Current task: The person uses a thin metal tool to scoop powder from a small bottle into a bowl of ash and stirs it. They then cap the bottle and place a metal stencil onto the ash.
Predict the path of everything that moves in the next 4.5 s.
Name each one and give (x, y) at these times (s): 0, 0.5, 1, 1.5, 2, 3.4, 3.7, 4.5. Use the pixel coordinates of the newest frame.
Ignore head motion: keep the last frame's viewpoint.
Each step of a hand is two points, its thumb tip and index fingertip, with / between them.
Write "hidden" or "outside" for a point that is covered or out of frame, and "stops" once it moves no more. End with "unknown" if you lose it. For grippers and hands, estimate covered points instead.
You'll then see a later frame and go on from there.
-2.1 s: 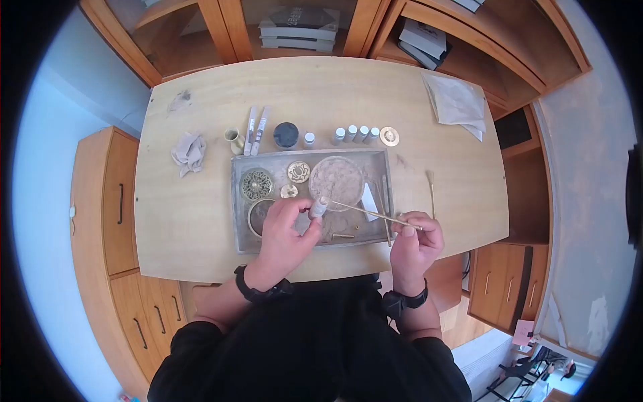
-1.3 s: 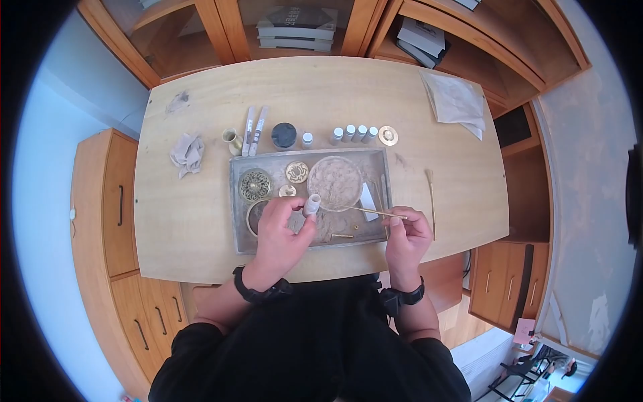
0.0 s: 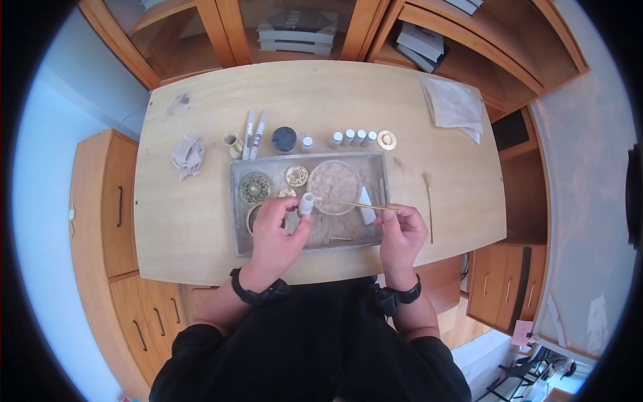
small open powder bottle: (306, 204) (314, 208) (314, 208) (309, 206) (311, 205) (322, 204) (316, 204) (302, 205)
long thin brass spoon: (356, 205) (374, 206) (371, 213) (384, 196) (387, 204) (380, 208) (377, 208) (376, 216)
left hand: (305, 218)/(298, 204) (311, 222)/(305, 211) (312, 221)/(306, 209) (307, 219)/(298, 208) (308, 217)/(301, 206) (317, 216)/(312, 204) unknown
right hand: (386, 210)/(386, 207) (410, 216)/(411, 214) (404, 227)/(409, 221) (415, 209)/(415, 205) (409, 211)/(410, 207) (412, 220)/(416, 217) (411, 223)/(415, 218) (406, 220)/(409, 217)

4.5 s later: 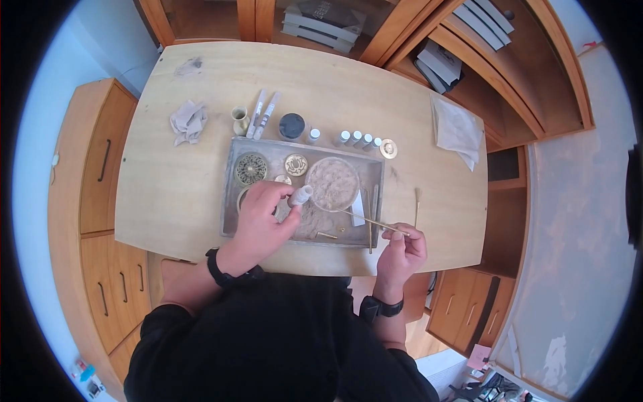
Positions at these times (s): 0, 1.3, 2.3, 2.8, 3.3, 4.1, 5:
small open powder bottle: (300, 196) (317, 197) (311, 196) (316, 198) stops
left hand: (293, 207)/(289, 195) (307, 208)/(307, 193) (304, 208)/(302, 193) (307, 211)/(305, 196) stops
right hand: (397, 230)/(399, 228) (402, 228)/(408, 227) (398, 226)/(400, 223) (409, 224)/(412, 221) (402, 230)/(407, 227) (389, 226)/(391, 222) (401, 229)/(405, 227)

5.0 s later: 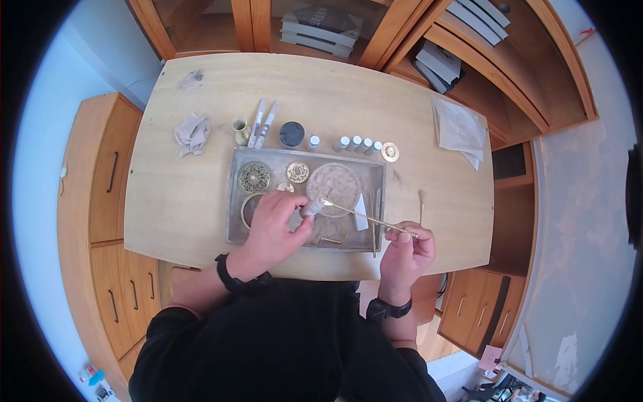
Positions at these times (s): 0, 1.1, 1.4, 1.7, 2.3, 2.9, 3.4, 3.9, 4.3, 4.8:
right hand: (402, 232)/(406, 230) (388, 226)/(390, 222) (386, 224)/(387, 221) (398, 222)/(398, 220) (401, 228)/(405, 225) (402, 228)/(405, 224) (399, 218)/(399, 216) (414, 220)/(414, 217) (407, 219)/(410, 216) (405, 219)/(408, 216)

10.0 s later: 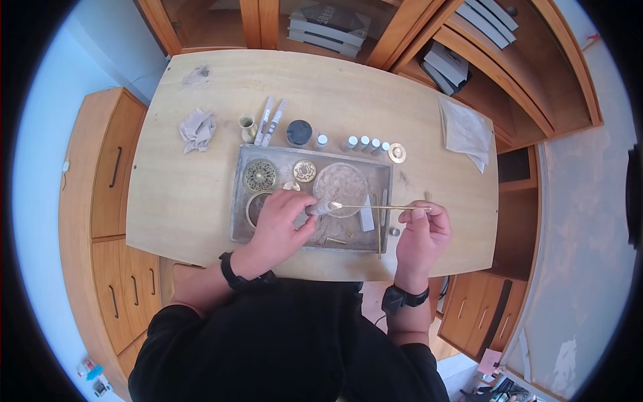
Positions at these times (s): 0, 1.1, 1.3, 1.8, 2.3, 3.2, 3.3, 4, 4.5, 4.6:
right hand: (418, 208)/(417, 205) (414, 209)/(414, 207) (412, 210)/(411, 209) (424, 211)/(424, 209) (411, 214)/(413, 211) (406, 214)/(407, 212) (404, 213)/(405, 211) (417, 215)/(417, 214) (411, 215)/(413, 214) (410, 216)/(411, 214)

